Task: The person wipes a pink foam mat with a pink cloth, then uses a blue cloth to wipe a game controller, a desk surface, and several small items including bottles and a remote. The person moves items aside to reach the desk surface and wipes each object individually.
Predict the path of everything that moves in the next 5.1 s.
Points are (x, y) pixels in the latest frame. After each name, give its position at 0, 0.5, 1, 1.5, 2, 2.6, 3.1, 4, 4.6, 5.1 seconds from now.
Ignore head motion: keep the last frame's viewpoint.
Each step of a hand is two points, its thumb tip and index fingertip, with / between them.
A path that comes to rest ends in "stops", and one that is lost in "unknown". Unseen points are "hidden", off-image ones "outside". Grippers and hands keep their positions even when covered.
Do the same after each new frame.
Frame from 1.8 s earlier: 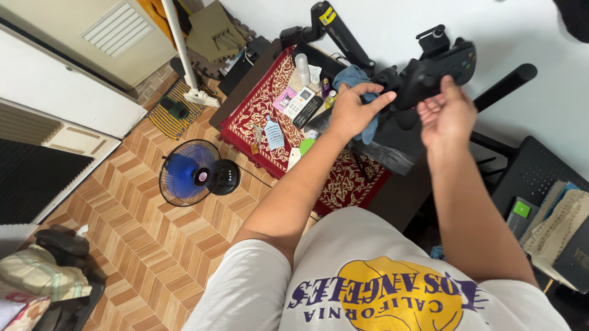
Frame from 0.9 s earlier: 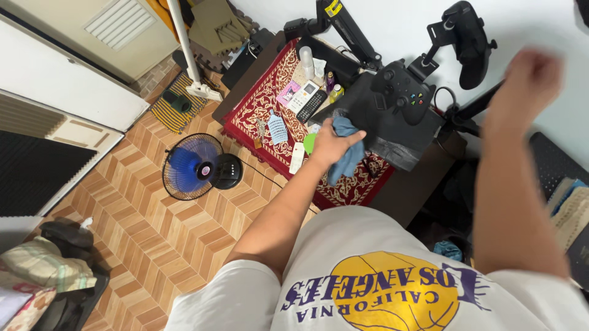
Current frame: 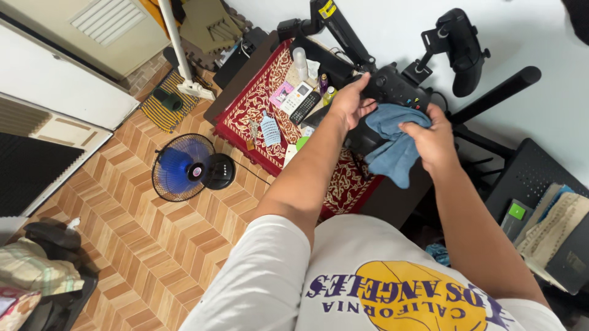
blue cloth: (396, 140) (391, 154) (334, 130) (319, 141) (334, 122) (346, 145) (349, 159) (343, 184) (393, 82) (391, 136)
black game controller: (398, 90) (351, 108) (299, 132) (290, 130) (281, 130) (305, 139) (311, 158) (324, 161) (317, 174) (327, 159)
left hand: (367, 71)/(370, 77) (335, 111)/(340, 115) (311, 131)/(318, 134) (305, 126)/(312, 132) (279, 124)/(292, 136) (307, 133)/(314, 136) (317, 154)/(315, 157) (310, 130)/(326, 136) (307, 143)/(320, 150) (303, 125)/(331, 132)
right hand: (402, 124)/(410, 105) (405, 128)/(403, 109) (339, 107)/(337, 102) (326, 117)/(320, 100) (350, 128)/(352, 108) (330, 109)/(321, 98) (323, 115)/(315, 115) (343, 134)/(339, 142) (394, 116)/(394, 80) (395, 114)/(390, 118)

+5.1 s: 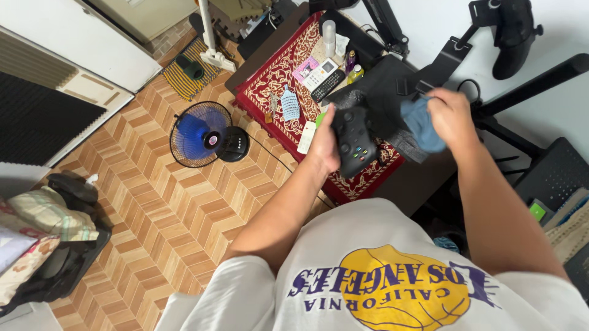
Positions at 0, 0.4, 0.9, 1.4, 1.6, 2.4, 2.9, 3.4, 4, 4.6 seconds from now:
blue cloth: (421, 123) (394, 182) (447, 128) (452, 124) (452, 124) (442, 127) (434, 115) (431, 116) (395, 141) (388, 152)
black game controller: (353, 140) (390, 111) (445, 56) (446, 53) (447, 49) (440, 74) stops
left hand: (331, 104)/(359, 114) (359, 83)/(389, 90) (406, 50)/(406, 65) (405, 58)/(404, 70) (399, 61)/(394, 68) (420, 110)/(416, 100) (419, 114)/(421, 115) (419, 117)/(421, 111) (390, 111)/(398, 103) (392, 123)/(393, 127)
right hand: (429, 100)/(423, 104) (388, 149)/(386, 140) (449, 91)/(454, 79) (452, 88)/(460, 77) (453, 87)/(470, 71) (466, 118)/(478, 117) (436, 124)/(436, 99) (433, 122)/(434, 96) (410, 131)/(420, 110) (398, 155)/(395, 138)

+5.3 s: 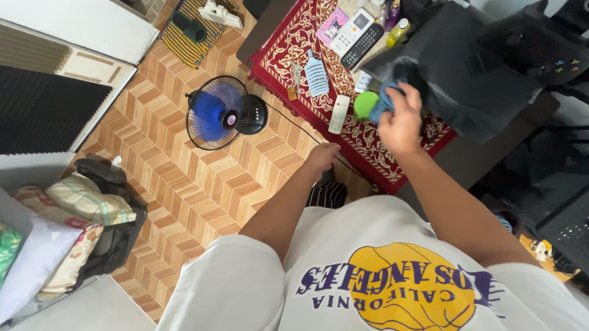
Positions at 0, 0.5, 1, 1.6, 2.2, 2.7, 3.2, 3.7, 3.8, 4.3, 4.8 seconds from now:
blue cloth: (385, 101) (361, 92) (416, 68) (422, 133) (456, 139) (494, 84) (479, 122) (481, 126) (463, 131) (422, 114) (445, 89)
left hand: (338, 147)/(340, 147) (334, 145)/(335, 144) (340, 138)/(324, 123) (397, 131)/(389, 112) (475, 147)/(467, 148) (472, 111)/(452, 43) (429, 141)/(410, 86) (398, 161)/(384, 120) (396, 164)/(383, 125) (396, 169)/(385, 148) (382, 200)/(374, 186)
right hand: (390, 112)/(388, 91) (353, 115)/(352, 101) (410, 98)/(422, 64) (431, 145)/(435, 127) (456, 158)/(452, 140) (488, 71)/(503, 51) (489, 71)/(502, 63) (484, 89)/(496, 77) (475, 109)/(488, 98) (424, 116)/(432, 105) (425, 114)/(447, 89)

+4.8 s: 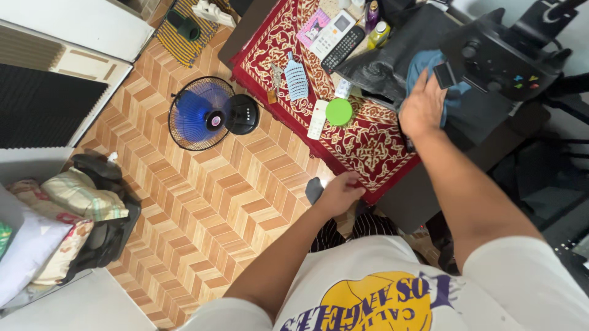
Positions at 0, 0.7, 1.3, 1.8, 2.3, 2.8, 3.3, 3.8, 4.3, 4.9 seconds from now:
blue cloth: (425, 72) (423, 96) outside (498, 140) (406, 223) (530, 174) outside (549, 78) outside (558, 78)
left hand: (363, 190)/(358, 176) (345, 202)/(340, 188) (349, 194)/(346, 177) (345, 205)/(342, 184) (314, 227)/(312, 210) (296, 222)/(292, 209) (391, 174)/(378, 147) (407, 182)/(395, 158) (392, 182)/(381, 160) (383, 182)/(372, 163)
right hand: (407, 100)/(428, 72) (421, 120)/(435, 99) outside (509, 125)/(552, 114) (428, 217)/(428, 211) (571, 173)/(581, 159) outside (563, 93)/outside (549, 72)/outside (513, 94)/(556, 69)

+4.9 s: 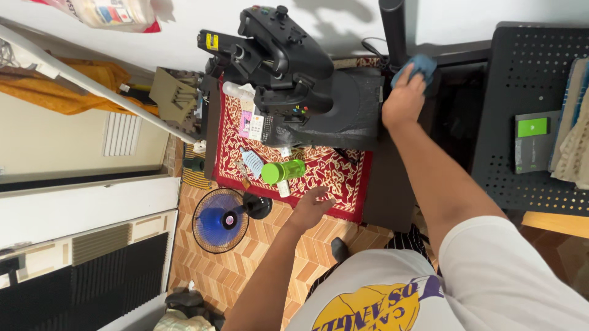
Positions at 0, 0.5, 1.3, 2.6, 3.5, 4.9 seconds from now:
blue cloth: (416, 71) (418, 64) (375, 71) (403, 176) (413, 188) (400, 193)
left hand: (332, 202)/(325, 190) (328, 210)/(320, 197) (326, 213)/(317, 200) (329, 165)/(320, 157) (314, 242)/(314, 230) (268, 186)/(268, 169)
right hand: (396, 95)/(409, 66) (407, 73)/(415, 51) (390, 61)/(399, 43) (406, 150)/(410, 143) (385, 185)/(393, 172) (394, 202)/(410, 188)

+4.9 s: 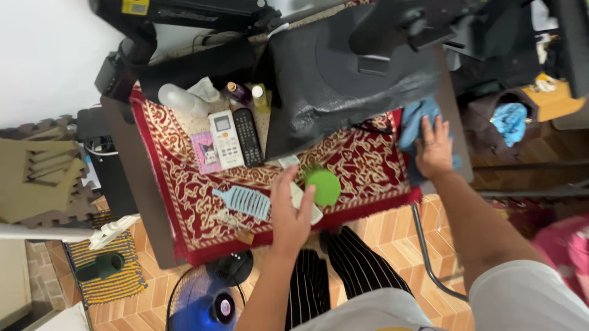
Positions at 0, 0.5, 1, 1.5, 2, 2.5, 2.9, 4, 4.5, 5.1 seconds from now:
blue cloth: (417, 129) (474, 70) (428, 177) (368, 177) (392, 175) (449, 221) (439, 177) (413, 182) (381, 172) (382, 193)
left hand: (311, 187)/(295, 167) (303, 179)/(294, 158) (278, 208)/(266, 191) (300, 244)/(283, 216) (310, 255)/(303, 235) (380, 211)/(398, 192) (375, 199)/(372, 192) (360, 190)/(352, 180) (365, 198)/(361, 187) (361, 195)/(357, 182)
right hand: (417, 141)/(425, 117) (442, 73)/(450, 52) (433, 186)/(437, 173) (362, 217)/(347, 192) (394, 205)/(402, 194) (464, 224)/(472, 212) (453, 183)/(462, 162) (430, 198)/(434, 184) (374, 200)/(381, 176) (395, 204)/(394, 183)

